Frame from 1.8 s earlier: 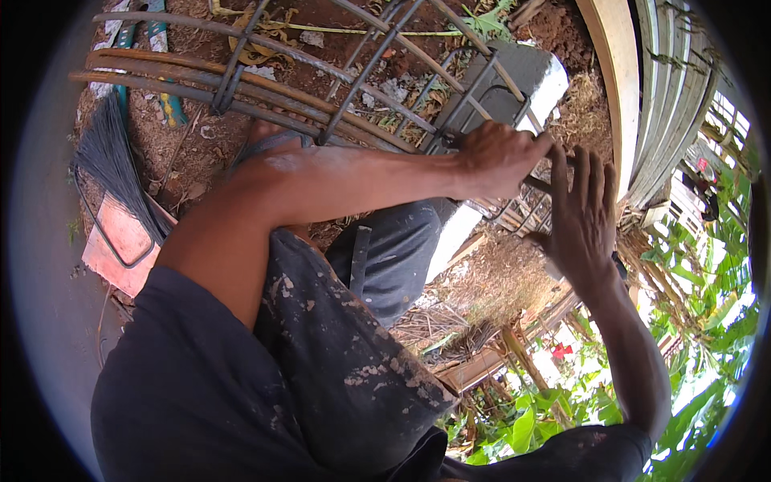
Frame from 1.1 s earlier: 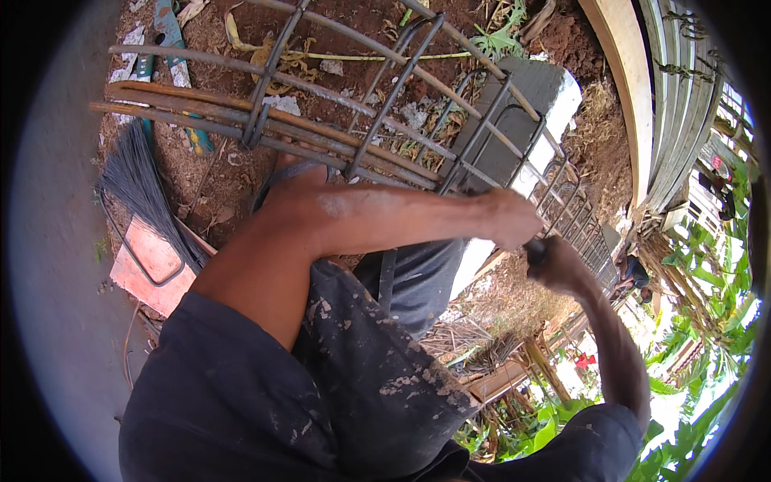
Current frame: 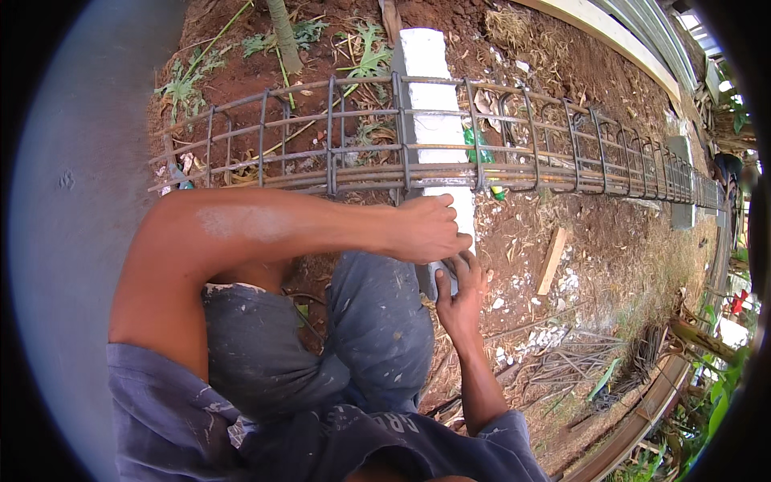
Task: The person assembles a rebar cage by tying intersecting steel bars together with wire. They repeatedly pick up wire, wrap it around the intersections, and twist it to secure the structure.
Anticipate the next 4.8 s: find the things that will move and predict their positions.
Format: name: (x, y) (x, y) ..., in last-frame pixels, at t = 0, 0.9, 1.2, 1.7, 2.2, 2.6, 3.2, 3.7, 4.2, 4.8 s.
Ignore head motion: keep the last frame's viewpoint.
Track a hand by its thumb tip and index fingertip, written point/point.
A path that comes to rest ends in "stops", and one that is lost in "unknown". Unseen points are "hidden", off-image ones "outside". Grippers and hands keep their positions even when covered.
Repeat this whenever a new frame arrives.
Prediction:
metal tying pincers: (443, 268) (427, 223) (434, 240) stops
thin tie wire: hidden hidden hidden (486, 172) (478, 167) (486, 129) (493, 119) (492, 116) (485, 100) (489, 109)
left hand: (440, 248)/(442, 240) (473, 270)/(460, 267) (471, 228)/(463, 224) (472, 149)/(473, 145) (459, 147)/(458, 147) (449, 105)/(452, 102) (469, 119)/(471, 115) (477, 108)/(490, 87) (476, 115)/(474, 84) (475, 116)/(470, 66)
right hand: (440, 277)/(457, 257) (517, 284)/(513, 274) (519, 252)/(514, 244) (500, 184)/(497, 180) (491, 183)/(487, 175) (509, 149)/(504, 146) (492, 124)/(495, 131) (501, 123)/(496, 123) (500, 100)/(493, 95) (504, 117)/(513, 122)

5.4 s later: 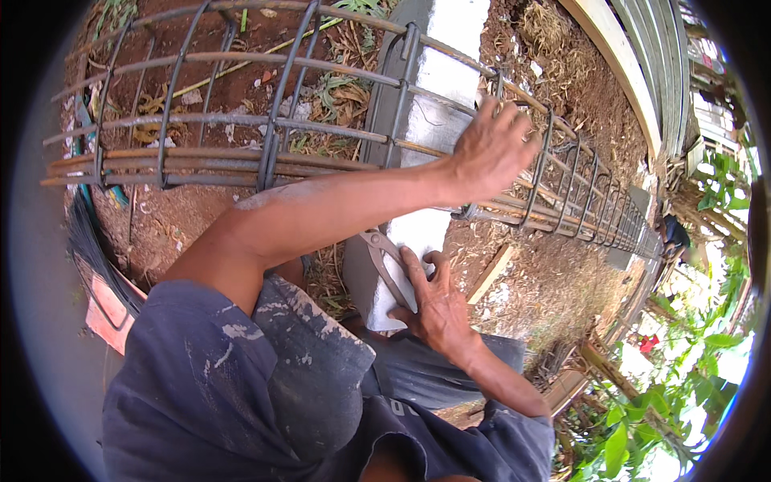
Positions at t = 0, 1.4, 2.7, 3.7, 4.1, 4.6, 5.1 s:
metal tying pincers: (392, 265) (549, 136) (551, 159) (571, 138) (553, 167) (506, 287) (462, 274)
left hand: (508, 146)/(529, 129) (558, 184)/(567, 173) (581, 180)/(583, 167) (586, 141)/(590, 103) (565, 195)/(561, 194) (488, 280)/(497, 273) (473, 291)/(474, 284)
right hand: (399, 315)/(410, 250) (579, 146)/(568, 134) (578, 222)/(584, 203) (612, 131)/(614, 115) (586, 219)/(590, 213) (513, 304)/(529, 289) (490, 302)/(485, 297)

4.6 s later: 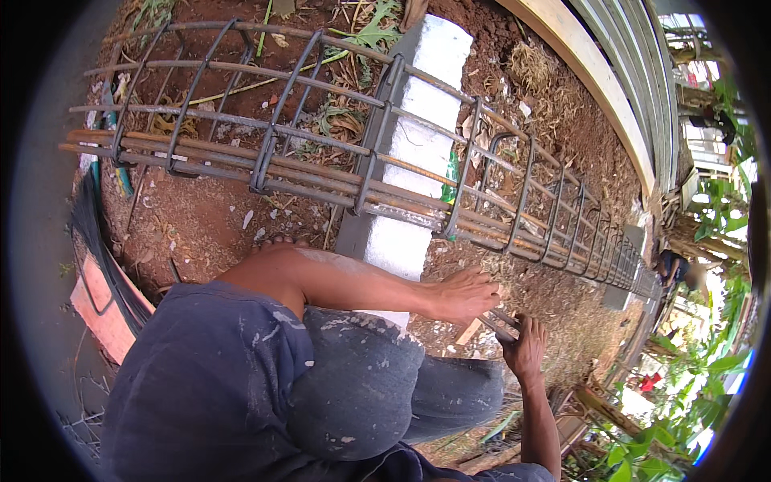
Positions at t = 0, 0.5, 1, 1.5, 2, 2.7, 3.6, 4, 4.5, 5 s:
metal tying pincers: (496, 321) (449, 307) (454, 301) stops
thin tie wire: hidden (471, 322) (488, 311) (529, 218) (521, 222) (519, 209) (513, 231) (498, 211) (506, 206) (498, 209)
left hand: (474, 306)/(483, 299) (459, 316)/(460, 310) (492, 308)/(481, 299) (514, 191)/(515, 188) (513, 188)/(514, 189) (531, 193)/(521, 188) (500, 227)/(499, 224) (477, 209)/(484, 210) (520, 184)/(516, 185) (469, 204)/(481, 206)
right hand: (502, 334)/(518, 317) (476, 328)/(472, 324) (496, 311)/(492, 301) (526, 233)/(521, 228) (516, 240)/(512, 237) (505, 223)/(498, 224) (506, 224)/(497, 222) (499, 217)/(499, 223) (503, 216)/(498, 228) (498, 212)/(495, 223)

